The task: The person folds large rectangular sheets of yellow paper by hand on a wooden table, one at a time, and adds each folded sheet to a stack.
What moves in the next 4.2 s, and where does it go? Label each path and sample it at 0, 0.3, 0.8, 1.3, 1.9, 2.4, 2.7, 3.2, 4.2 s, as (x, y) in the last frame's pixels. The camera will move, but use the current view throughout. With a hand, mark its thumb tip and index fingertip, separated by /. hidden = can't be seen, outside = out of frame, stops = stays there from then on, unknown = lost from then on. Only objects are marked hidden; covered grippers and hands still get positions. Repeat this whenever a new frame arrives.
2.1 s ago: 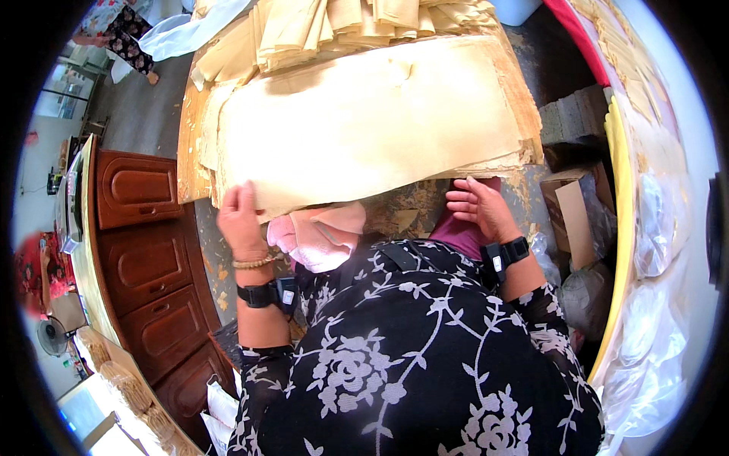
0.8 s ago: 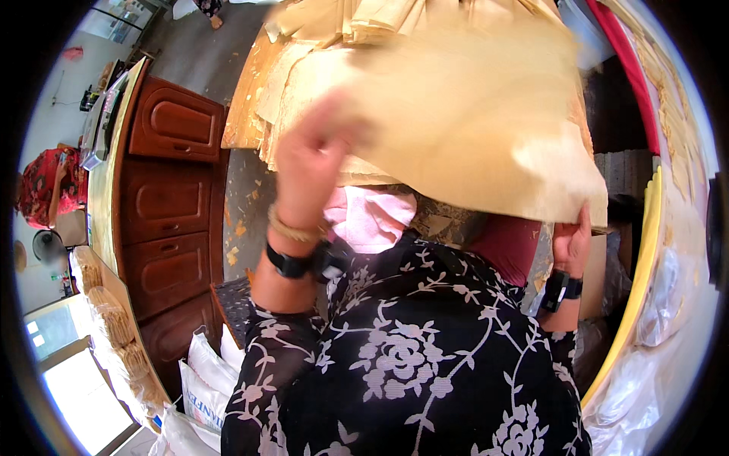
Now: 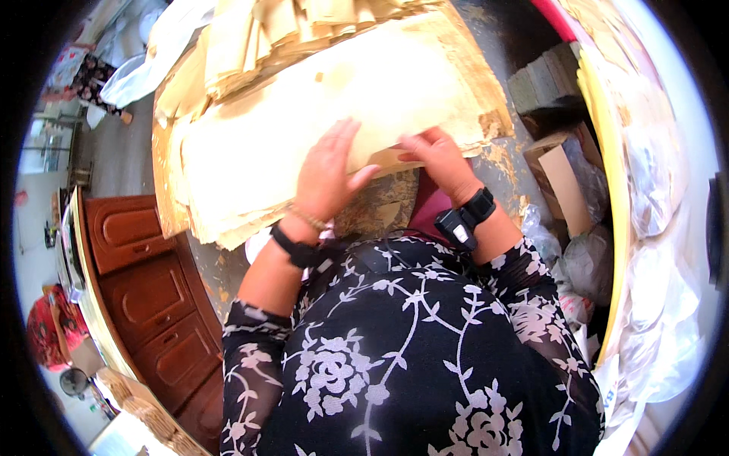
large yellow paper sheet: (336, 114) (319, 102) (320, 102) (349, 120) (334, 119) (304, 121) (307, 113) (324, 126) (319, 112)
left hand: (367, 160)/(353, 120) (324, 123)/(328, 119) (324, 125)/(328, 117) (377, 130)/(374, 124) (413, 141)/(409, 114) (299, 174)/(308, 175) (308, 141)/(316, 146) (392, 169)/(381, 125) (307, 136)/(310, 133)
right hand: (403, 138)/(401, 136) (471, 152)/(461, 147) (466, 153)/(453, 151) (463, 145)/(448, 144) (453, 122)/(437, 121) (391, 130)/(389, 119) (370, 120)/(372, 101) (472, 114)/(429, 106) (366, 133)/(367, 127)

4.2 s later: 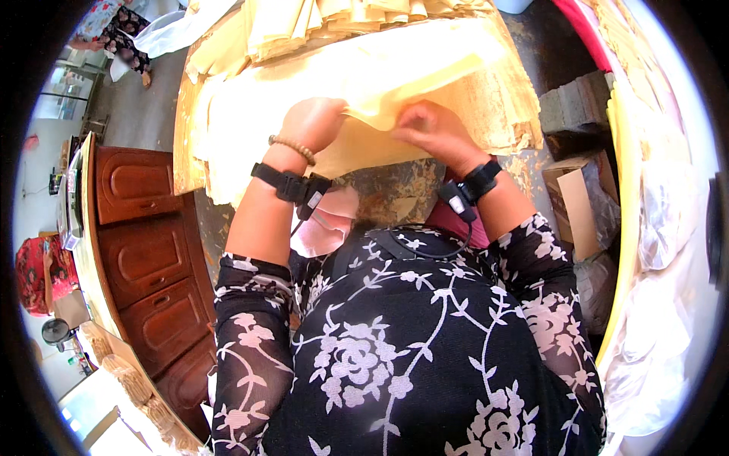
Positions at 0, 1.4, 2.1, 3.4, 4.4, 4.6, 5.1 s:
large yellow paper sheet: (359, 91) (375, 83) (378, 71) (331, 108) (271, 87) (264, 66) (282, 50)
left hand: (342, 113)/(345, 111) (361, 87)/(360, 82) (360, 76)/(356, 73) (342, 149)/(342, 135) (296, 155)/(293, 142) (284, 122)/(268, 107) (266, 105)/(248, 95)

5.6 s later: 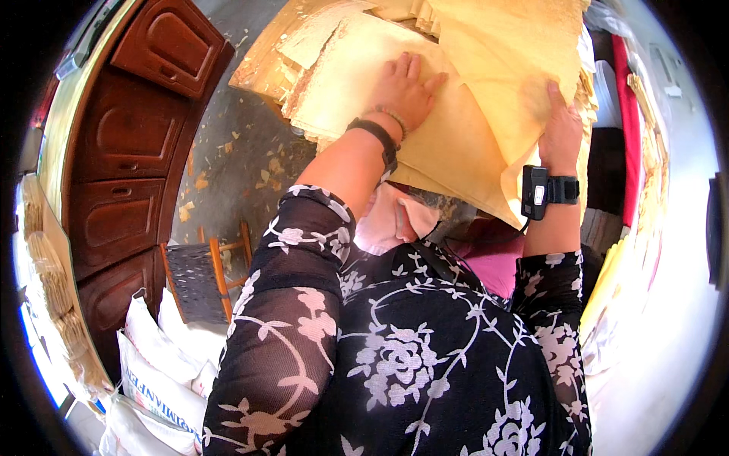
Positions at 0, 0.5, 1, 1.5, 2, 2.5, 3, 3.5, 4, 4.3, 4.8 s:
large yellow paper sheet: (513, 74) (512, 88) (512, 105) (537, 118) (505, 115) (483, 128) (499, 143) (480, 140) (494, 147) (508, 147) (516, 158)
left hand: (431, 93)/(441, 69) (460, 88)/(453, 79) (463, 83)/(451, 78) (472, 98)/(463, 86) (474, 148)/(468, 126) (360, 141)/(354, 128) (424, 130)/(433, 105) (343, 50)/(337, 58) (493, 209)/(516, 188) (504, 173)/(514, 169) (499, 213)/(516, 213)
right hand: (548, 85)/(548, 78) (557, 103)/(550, 93) (560, 136)/(563, 118) (604, 124)/(593, 109) (465, 147)/(461, 119) (442, 174)/(445, 159) (522, 206)/(547, 203) (520, 222)/(523, 223) (521, 236)/(521, 235) (523, 241)/(517, 237) (514, 226)/(509, 233)

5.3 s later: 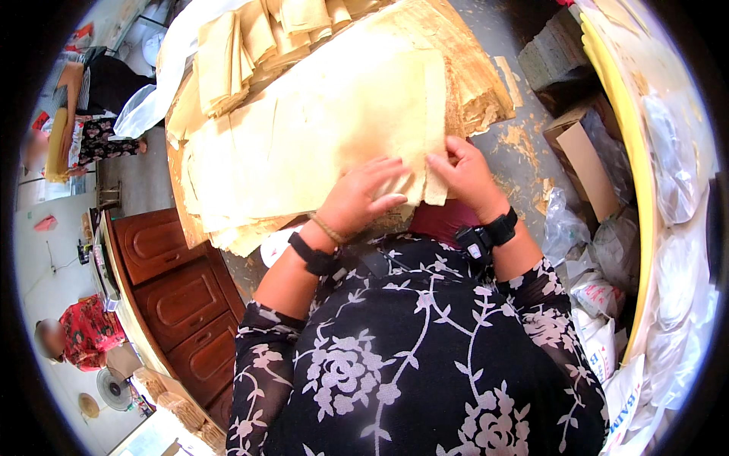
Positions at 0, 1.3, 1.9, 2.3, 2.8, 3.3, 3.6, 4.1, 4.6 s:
large yellow paper sheet: (336, 131) (243, 202) (234, 209) (227, 210) (279, 153) (325, 146) (329, 137) (329, 142) (317, 128)
left hand: (385, 184)/(398, 158) (194, 220)/(191, 200) (186, 222)/(184, 202) (181, 225)/(178, 205) (267, 132)/(277, 116) (342, 169)/(328, 134) (311, 197)/(289, 159) (266, 221)/(267, 221) (380, 240)/(389, 214)
right hand: (430, 156)/(430, 150) (353, 145)/(343, 120) (306, 131)/(293, 109) (293, 121)/(288, 109) (369, 95)/(350, 113) (520, 132)/(469, 132) (456, 153)/(468, 134) (514, 124)/(500, 121) (498, 30)/outside

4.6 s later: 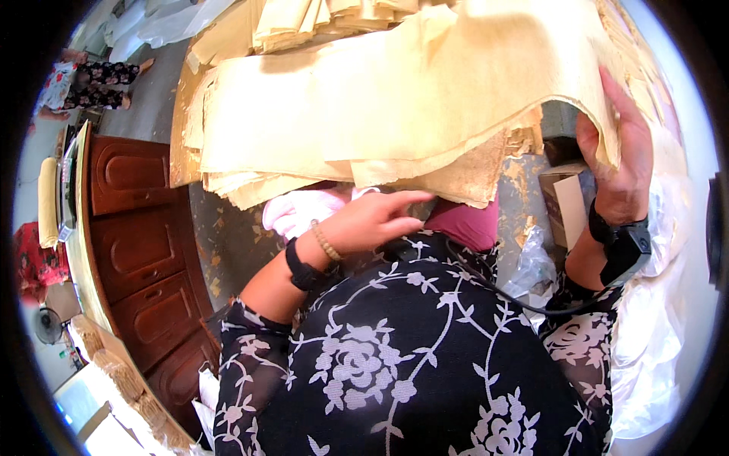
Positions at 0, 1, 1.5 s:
large yellow paper sheet: (410, 97) (345, 46) (351, 110)
left hand: (414, 226)/(425, 203) (216, 122)/(210, 106) (223, 152)/(239, 163)
right hand: (597, 99)/(582, 63) (575, 59)/(561, 48) (507, 130)/(501, 128)

